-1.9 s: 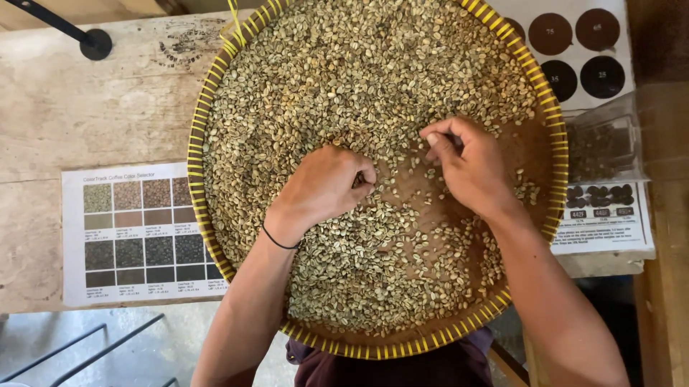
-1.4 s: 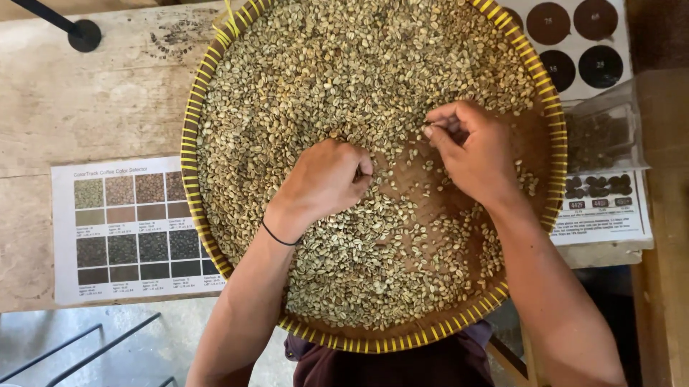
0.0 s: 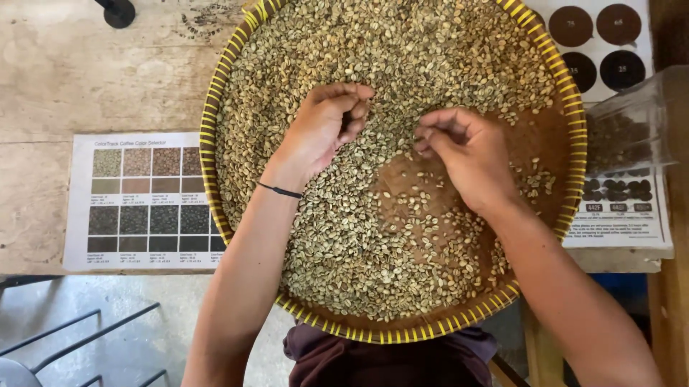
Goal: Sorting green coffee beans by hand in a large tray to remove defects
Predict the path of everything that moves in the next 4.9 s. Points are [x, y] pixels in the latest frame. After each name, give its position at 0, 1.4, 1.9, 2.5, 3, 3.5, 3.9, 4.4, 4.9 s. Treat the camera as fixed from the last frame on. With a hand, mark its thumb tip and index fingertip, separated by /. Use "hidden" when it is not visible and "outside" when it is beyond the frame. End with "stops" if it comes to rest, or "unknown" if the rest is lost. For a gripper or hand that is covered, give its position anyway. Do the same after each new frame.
left hand: [356, 97]/[371, 95] [363, 145]/[367, 141] [374, 165]/[380, 166] [372, 177]/[382, 172] [378, 185]/[384, 181] [368, 106]/[380, 118] [351, 81]/[362, 89] [355, 99]/[368, 97] [351, 109]/[371, 103]
right hand: [424, 134]/[421, 122] [385, 179]/[370, 171] [412, 163]/[402, 165] [405, 177]/[399, 173] [439, 151]/[431, 146] [401, 167]/[387, 160] [387, 172]/[369, 158] [383, 168]/[376, 166] [374, 163]/[372, 163]

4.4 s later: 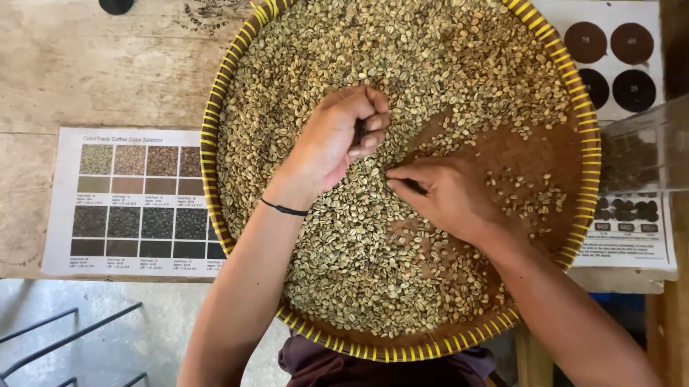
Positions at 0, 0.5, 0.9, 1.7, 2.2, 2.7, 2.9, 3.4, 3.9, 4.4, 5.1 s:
left hand: [375, 108]/[389, 107] [370, 119]/[391, 114] [368, 117]/[391, 117] [377, 166]/[380, 171] [379, 163]/[381, 167] [374, 174]/[381, 172] [382, 174]/[390, 172] [388, 176]/[396, 170] [380, 144]/[381, 142] [378, 145]/[379, 147] [383, 163]/[390, 155]
right hand: [398, 180]/[391, 178] [388, 174]/[385, 174] [386, 187]/[386, 185] [435, 144]/[437, 149] [401, 174]/[394, 169] [438, 164]/[424, 155] [430, 162]/[416, 159] [426, 170]/[424, 164] [396, 187]/[387, 181] [395, 179]/[380, 174] [417, 192]/[411, 189]

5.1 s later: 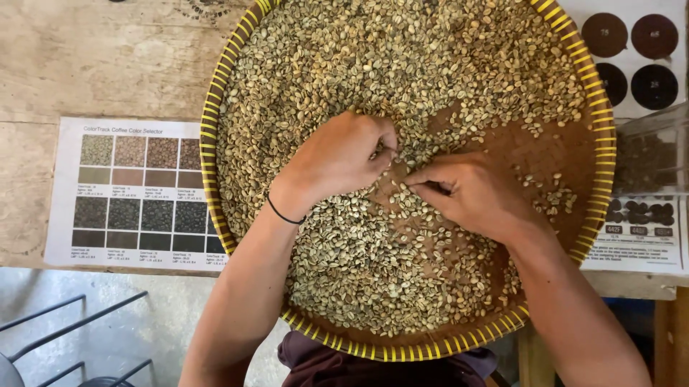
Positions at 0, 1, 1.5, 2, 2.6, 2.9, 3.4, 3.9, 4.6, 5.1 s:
handful of dark defective coffee beans: hidden hidden hidden hidden [370, 131] [349, 131] hidden hidden hidden hidden
left hand: [385, 158]/[394, 150] [375, 186]/[386, 183] [371, 189]/[372, 184] [385, 190]/[379, 192] [388, 107]/[398, 109] [373, 111]/[385, 111] [354, 103]/[375, 111] [394, 146]/[404, 135] [400, 155]/[410, 151] [412, 161]/[427, 149]
right hand: [421, 189]/[414, 186] [426, 191]/[419, 187] [461, 176]/[437, 181] [444, 162]/[433, 169] [423, 177]/[424, 175] [415, 174]/[412, 173] [394, 179]/[387, 174] [429, 159]/[415, 150] [446, 165]/[438, 160] [445, 173]/[437, 164]

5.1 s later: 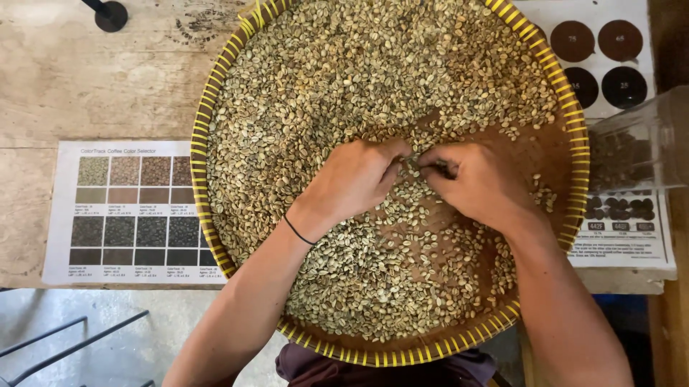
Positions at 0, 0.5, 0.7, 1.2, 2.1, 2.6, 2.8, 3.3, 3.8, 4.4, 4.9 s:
handful of dark defective coffee beans: hidden hidden hidden hidden hidden hidden hidden hidden [436, 211] [452, 219] [468, 226]
left hand: [393, 169]/[407, 157] [397, 165]/[409, 155] [404, 164]/[413, 159] [408, 157]/[407, 154] [461, 222]/[455, 220] [479, 241]/[483, 237] [476, 233]/[480, 224] [461, 224]/[463, 209] [452, 193]/[472, 198] [446, 192]/[458, 199] [470, 175]/[484, 175]
right hand: [426, 179]/[418, 171] [430, 177]/[432, 171] [440, 164]/[437, 154] [457, 141]/[440, 139] [469, 222]/[475, 214] [538, 203]/[530, 197] [547, 214]/[531, 205] [520, 235]/[510, 231] [498, 249]/[486, 243] [474, 244]/[465, 234] [495, 179]/[479, 195]

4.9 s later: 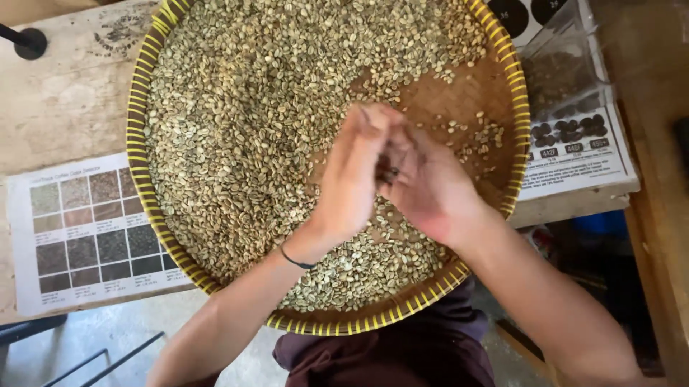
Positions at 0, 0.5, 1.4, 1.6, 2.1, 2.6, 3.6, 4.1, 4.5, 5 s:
left hand: [368, 112]/[390, 112] [385, 171]/[435, 102] [346, 119]/[363, 79] [339, 108]/[353, 69] [251, 147]/[256, 108] [242, 169]/[230, 125] [292, 186]/[245, 137] [394, 138]/[351, 81] [386, 198]/[358, 131] [319, 182]/[272, 121]
right hand: [405, 114]/[387, 133] [409, 113]/[374, 97] [638, 28]/[593, 26] [648, 11]/[593, 23] [335, 327]/[290, 292] [273, 211]/[247, 166] [369, 83]/[352, 72] [373, 72]/[369, 53] [353, 110]/[330, 65] [355, 148]/[337, 89]

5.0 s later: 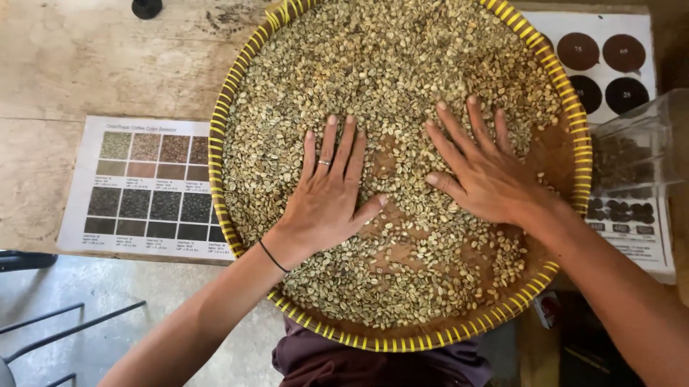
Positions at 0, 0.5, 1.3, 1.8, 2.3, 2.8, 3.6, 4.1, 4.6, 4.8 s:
left hand: [391, 198]/[364, 132] [388, 219]/[387, 157] [380, 176]/[388, 181] [359, 128]/[358, 125] [370, 143]/[377, 147] [378, 156]/[384, 157] [382, 130]/[398, 130] [360, 98]/[366, 127] [374, 137]/[380, 137] [375, 148]/[381, 148]
right hand: [429, 176]/[428, 119] [430, 220]/[429, 159] [420, 132]/[413, 125] [393, 165]/[394, 158] [398, 161]/[398, 160] [438, 142]/[431, 140] [432, 133]/[426, 134] [444, 151]/[436, 149] [439, 154]/[436, 153] [441, 138]/[437, 136]

